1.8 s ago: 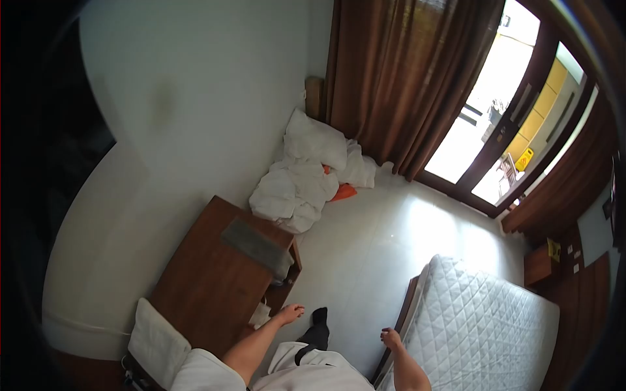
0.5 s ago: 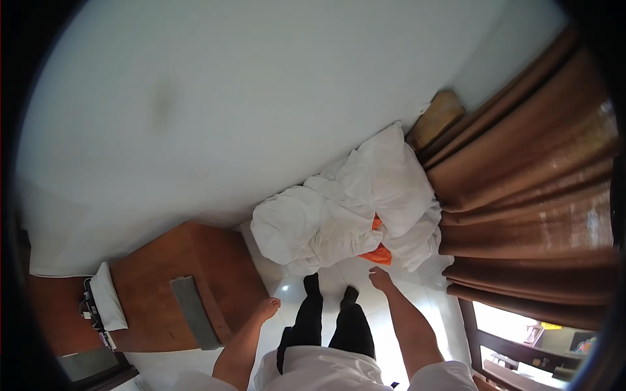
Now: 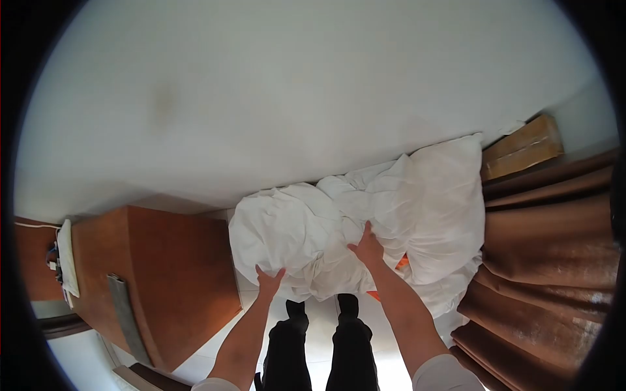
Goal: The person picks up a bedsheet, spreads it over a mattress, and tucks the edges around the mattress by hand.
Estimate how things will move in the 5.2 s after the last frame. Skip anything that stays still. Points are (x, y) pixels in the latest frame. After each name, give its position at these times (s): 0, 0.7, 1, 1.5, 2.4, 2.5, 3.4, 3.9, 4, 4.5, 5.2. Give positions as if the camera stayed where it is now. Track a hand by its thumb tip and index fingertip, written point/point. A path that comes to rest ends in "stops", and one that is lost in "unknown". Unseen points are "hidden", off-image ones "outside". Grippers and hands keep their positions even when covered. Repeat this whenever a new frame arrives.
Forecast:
white bedsheet: (282, 235) (269, 268) hidden hidden hidden hidden hidden hidden hidden hidden hidden
crumpled white linen cloth: (364, 207) (423, 169) (404, 189) (404, 189) hidden hidden hidden hidden hidden hidden hidden
left hand: (279, 270)/(260, 265) (122, 267)/(127, 247) unknown
right hand: (359, 240)/(368, 227) (539, 148)/(538, 140) unknown

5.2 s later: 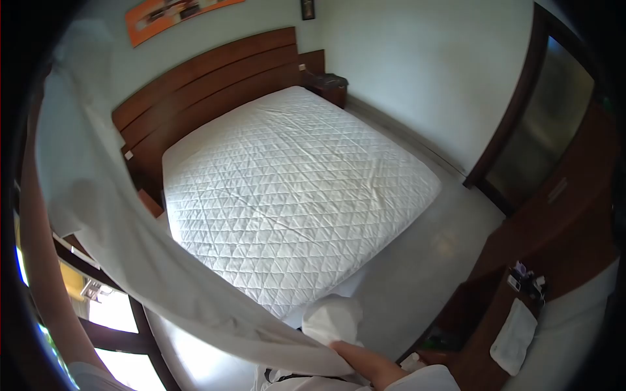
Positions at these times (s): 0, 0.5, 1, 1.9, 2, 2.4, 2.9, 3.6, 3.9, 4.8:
white bedsheet: (142, 254) (116, 227) (142, 107) (250, 118) (261, 130) (308, 144) (325, 174) (344, 122) (324, 99) (339, 99)
right hand: (320, 324)/(322, 317) (306, 302)/(308, 301) (187, 25)/(185, 30) (339, 54)/(343, 50) (365, 54)/(368, 49) (303, 161)/(298, 143) (424, 112)/(423, 112) (326, 83)/(322, 82) (345, 61)/(341, 60) (341, 74)/(333, 63)

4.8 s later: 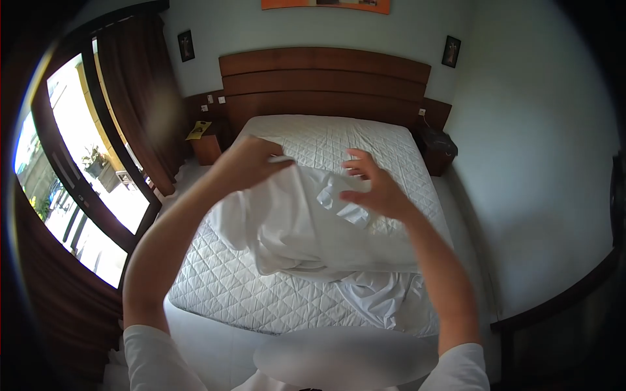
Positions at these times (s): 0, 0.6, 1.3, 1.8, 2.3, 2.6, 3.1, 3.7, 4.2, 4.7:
white bedsheet: (308, 230) (271, 219) (318, 260) (300, 265) (293, 255) (302, 245) (300, 251) (303, 246) (306, 254) (301, 251)
left hand: (285, 160)/(276, 158) (151, 153)/(153, 152) (96, 261)/(101, 263) (130, 264)/(136, 265) (176, 271)/(177, 273) (225, 285)/(216, 268) (257, 294)/(252, 292) (256, 273)/(253, 271) (272, 300)/(268, 305) (246, 265)/(247, 269)
right hand: (351, 187)/(356, 161) (385, 173)/(385, 172) (542, 239)/(541, 235) (516, 263)/(513, 262) (459, 293)/(461, 289) (391, 286)/(396, 274) (356, 291)/(360, 290) (349, 254)/(352, 250) (350, 288)/(353, 289) (355, 239)/(357, 239)

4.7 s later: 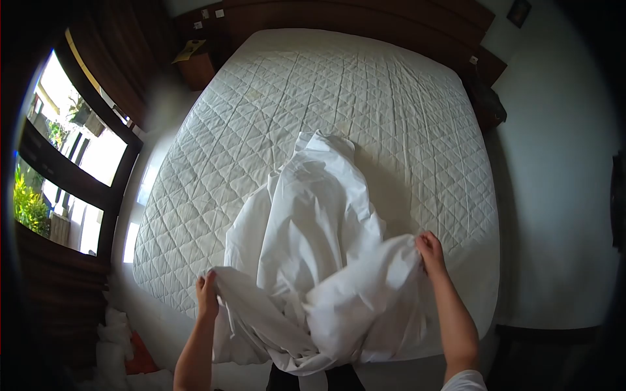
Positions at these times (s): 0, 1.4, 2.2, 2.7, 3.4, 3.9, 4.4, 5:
white bedsheet: (313, 259) hidden (336, 150) (302, 233) (372, 240) (466, 292) (493, 269) (523, 282)

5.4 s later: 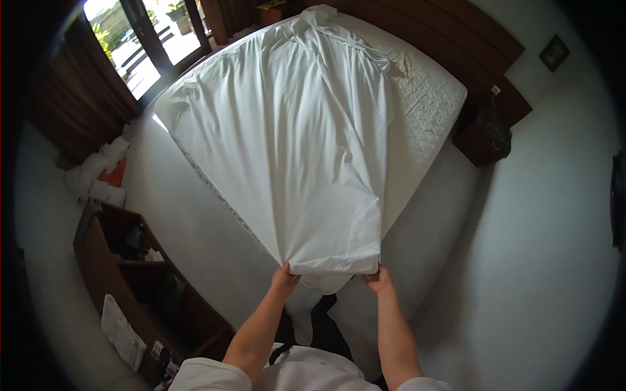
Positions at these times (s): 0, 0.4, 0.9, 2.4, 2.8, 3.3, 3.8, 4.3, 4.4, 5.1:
white bedsheet: (298, 142) (297, 170) (296, 186) (309, 226) (311, 212) (313, 200) (314, 203) (321, 200) (321, 201) (313, 205)
left hand: (286, 261)/(291, 260) (288, 283)/(294, 280) (291, 289)/(296, 286) (308, 296)/(314, 289) (304, 284)/(306, 281) (304, 272)/(305, 271) (311, 276)/(318, 271) unknown
right hand: (375, 262)/(369, 259) (374, 273)/(370, 271) (365, 279)/(364, 278) (349, 287)/(345, 282) (361, 277)/(359, 275) (353, 270)/(353, 270) (350, 268)/(351, 265) (361, 249)/(361, 246) (361, 247)/(359, 245) (381, 240)/(383, 237)

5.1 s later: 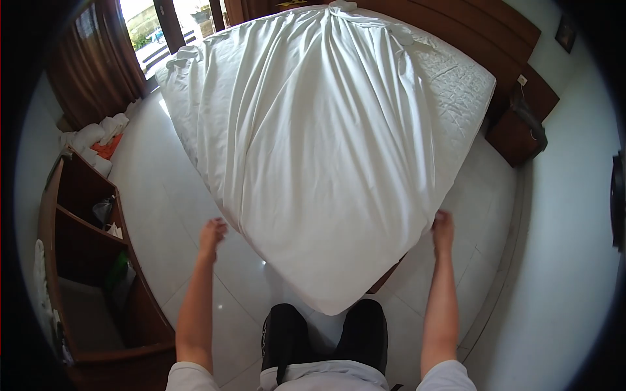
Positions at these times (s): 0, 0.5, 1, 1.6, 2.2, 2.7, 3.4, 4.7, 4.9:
white bedsheet: (313, 147) (314, 143) (319, 143) (319, 140) (322, 133) (324, 136) (342, 133) (312, 136) (307, 142)
left hand: (216, 219)/(223, 220) (203, 176)/(203, 188) (207, 164)/(209, 172) (220, 144)/(211, 150) (273, 138)/(272, 129) (247, 119)/(247, 104) (420, 221)/(427, 198) (223, 151)/(221, 137) (237, 163)/(232, 146)
right hand: (433, 211)/(434, 209) (440, 166)/(443, 168) (436, 159)/(441, 164) (425, 140)/(432, 146) (382, 134)/(385, 124) (414, 120)/(420, 106) (459, 154)/(463, 154) (402, 157)/(407, 141) (409, 157)/(418, 140)

